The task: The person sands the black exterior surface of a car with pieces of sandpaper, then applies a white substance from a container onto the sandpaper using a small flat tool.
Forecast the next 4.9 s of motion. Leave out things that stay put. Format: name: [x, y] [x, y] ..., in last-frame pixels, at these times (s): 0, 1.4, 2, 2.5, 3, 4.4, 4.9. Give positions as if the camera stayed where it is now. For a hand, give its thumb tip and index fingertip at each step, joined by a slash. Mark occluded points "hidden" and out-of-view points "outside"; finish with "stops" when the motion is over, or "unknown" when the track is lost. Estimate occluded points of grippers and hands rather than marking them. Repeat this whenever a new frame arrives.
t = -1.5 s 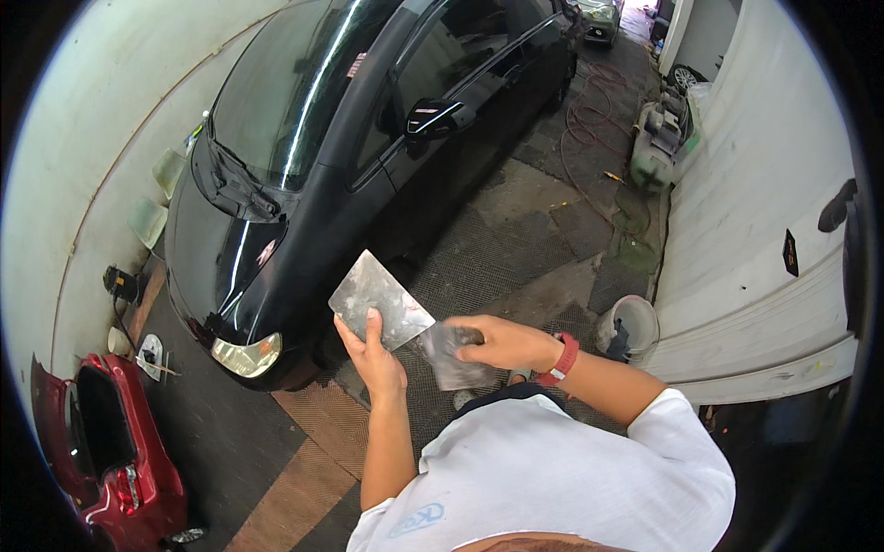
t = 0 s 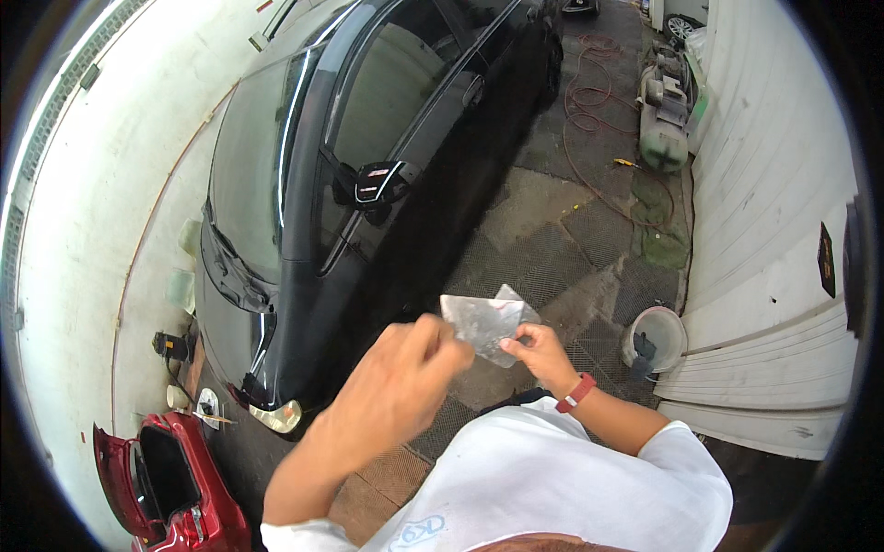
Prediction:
flat metal putty spreader: [478, 323] [463, 336] [344, 422] [349, 441] [323, 431] [311, 444] [300, 432]
flat metal putty spreader: [517, 315] [495, 316] [367, 400] [368, 426] [325, 425] [358, 461] [335, 450]
left hand: [434, 374]/[459, 356] [284, 456]/[244, 412] [339, 434]/[342, 419] [333, 440]/[342, 419] [313, 435]/[314, 416] [298, 446]/[307, 423] [288, 437]/[290, 421]
right hand: [502, 343]/[509, 348] [495, 359]/[503, 366] [370, 440]/[377, 436] [366, 426]/[368, 401] [337, 448]/[314, 439] [353, 455]/[352, 432] [346, 467]/[319, 462]

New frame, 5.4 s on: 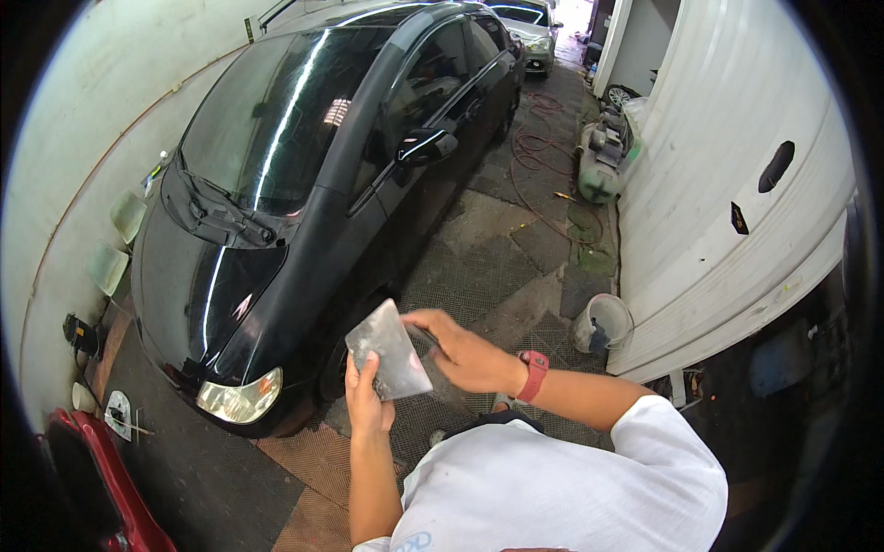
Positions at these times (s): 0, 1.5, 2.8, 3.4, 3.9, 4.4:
flat metal putty spreader: [388, 352] [381, 349] [360, 346] [364, 343] [392, 354] [356, 358]
flat metal putty spreader: [425, 345] [444, 326] [418, 370] [435, 380] [467, 342] [438, 347]
left hand: [363, 354]/[358, 335] [366, 354]/[359, 337] [352, 355]/[345, 340] [348, 352]/[337, 338] [378, 355]/[375, 333] [344, 365]/[336, 350]
right hand: [437, 357]/[406, 323] [456, 352]/[424, 336] [451, 384]/[408, 382] [441, 369]/[420, 351] [469, 334]/[463, 323] [445, 385]/[412, 385]

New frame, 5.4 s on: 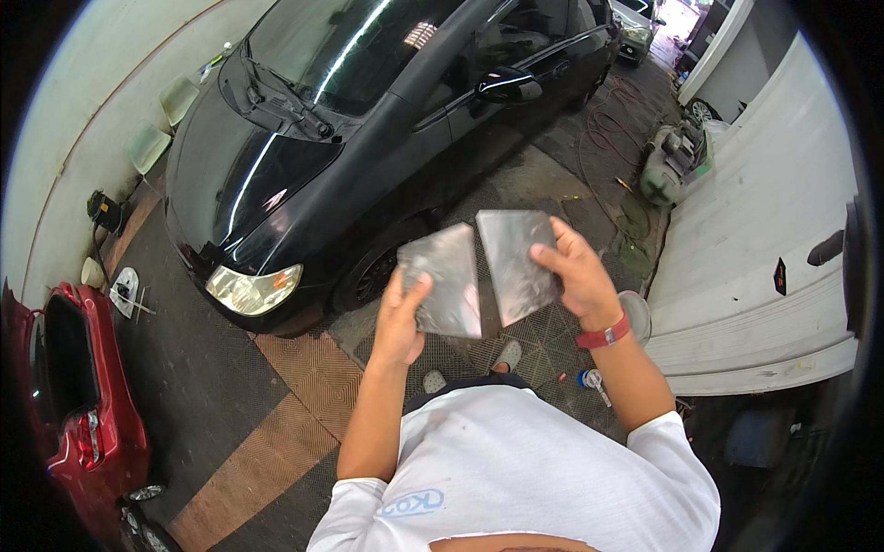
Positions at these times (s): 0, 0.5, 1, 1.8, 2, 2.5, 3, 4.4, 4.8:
flat metal putty spreader: [442, 282] [455, 287] [397, 264] [437, 242] [498, 273] [585, 207] [617, 185] [552, 76] [540, 65]
flat metal putty spreader: [519, 262] [501, 226] [490, 285] [512, 316] [568, 255] [626, 218] [652, 203] [582, 87] [575, 75]
left hand: [427, 277]/[428, 256] [440, 279]/[439, 257] [384, 269]/[378, 252] [425, 246]/[413, 228] [487, 261]/[486, 245] [585, 208]/[573, 195] [614, 178]/[606, 168] [546, 71]/[544, 70] [533, 61]/[526, 59]
right hand: [529, 256]/[518, 235] [524, 253]/[505, 230] [503, 321]/[458, 319] [522, 306]/[502, 280] [573, 248]/[561, 235] [622, 240]/[611, 217] [648, 224]/[645, 197] [588, 99]/[575, 82] [578, 76]/[572, 70]

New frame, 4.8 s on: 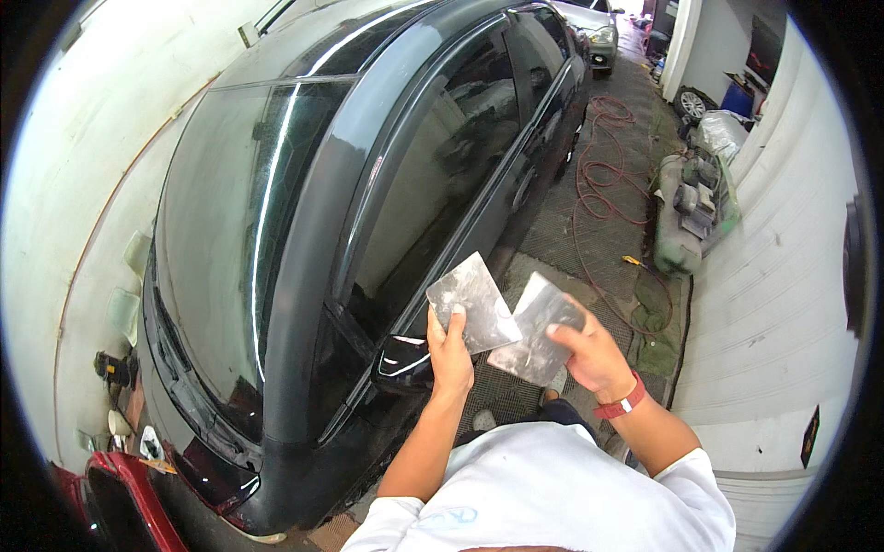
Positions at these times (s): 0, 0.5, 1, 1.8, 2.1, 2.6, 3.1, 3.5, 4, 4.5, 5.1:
flat metal putty spreader: [472, 304] [535, 285] [536, 254] [513, 217] [504, 196] [468, 198] [447, 212] [488, 265] [492, 260] [491, 253] [486, 257]
flat metal putty spreader: [537, 331] [595, 304] [609, 246] [589, 193] [566, 175] [543, 172] [534, 177] [464, 111] [410, 93] [410, 97] [417, 90]
left hand: [457, 307]/[447, 289] [529, 283]/[524, 269] [532, 256]/[515, 249] [509, 219]/[490, 214] [504, 202]/[483, 195] [457, 203]/[442, 196] [446, 218]/[429, 215] [479, 260]/[470, 255] [480, 254]/[474, 249] [480, 246]/[473, 241] [475, 250]/[467, 247]
right hand: [543, 341]/[533, 306] [602, 288]/[592, 270] [621, 265]/[597, 262] [605, 200]/[584, 187] [570, 212]/[555, 198] [552, 204]/[533, 188] [542, 208]/[523, 197] [466, 145]/[446, 130] [411, 129]/[389, 116] [413, 133]/[390, 120] [418, 121]/[397, 108]

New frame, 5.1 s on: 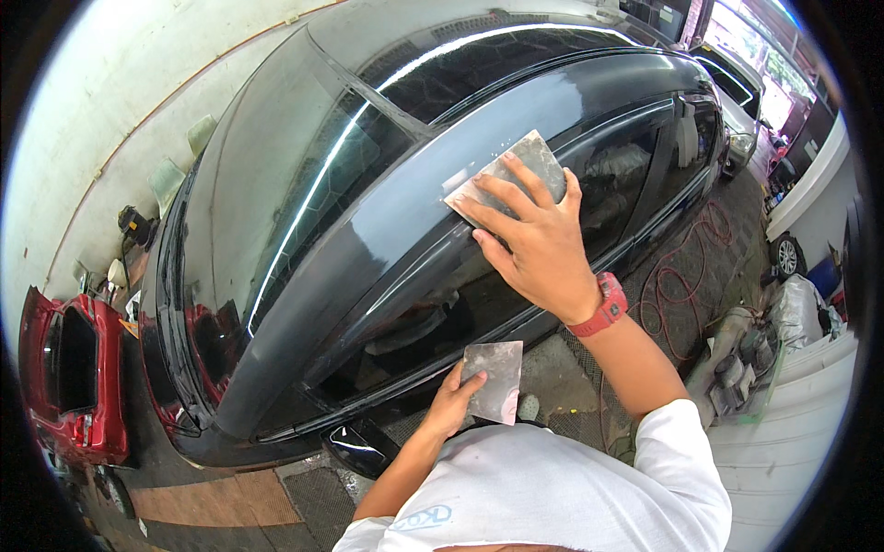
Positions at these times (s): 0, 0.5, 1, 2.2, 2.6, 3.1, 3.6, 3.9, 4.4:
flat metal putty spreader: [507, 186] [517, 184] [508, 183] [511, 183] [477, 195] [475, 199] [554, 175] [531, 157] [537, 156]
right hand: [485, 233]/[466, 203] [495, 228]/[476, 200] [485, 229]/[465, 199] [486, 227]/[469, 197] [452, 243]/[435, 213] [455, 248]/[437, 218] [530, 208]/[524, 176] [506, 198]/[498, 167] [513, 188]/[505, 159]

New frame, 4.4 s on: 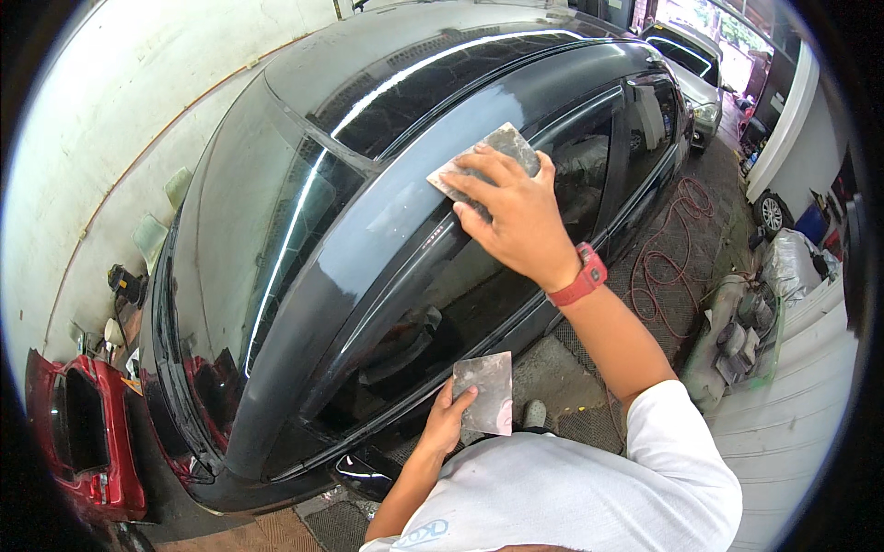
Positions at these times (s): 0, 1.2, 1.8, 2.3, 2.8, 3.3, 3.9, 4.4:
flat metal putty spreader: [482, 393] [408, 351] [473, 384] [474, 383] [472, 385] stops
flat metal putty spreader: [485, 171] [505, 178] [494, 162] [521, 156] [491, 183] [486, 183] [456, 234] [447, 230]
left hand: [475, 389]/[474, 372] [388, 362]/[366, 332] [459, 388]/[456, 367] [463, 386]/[459, 363] [460, 386]/[455, 366] [463, 385]/[459, 365] [462, 386]/[454, 363] [455, 384]/[452, 365]
right hand: [466, 207]/[454, 180] [487, 220]/[473, 192] [475, 195]/[463, 170] [500, 191]/[487, 164] [476, 222]/[462, 196] [471, 220]/[457, 196] [438, 286]/[422, 261] [431, 281]/[412, 256]

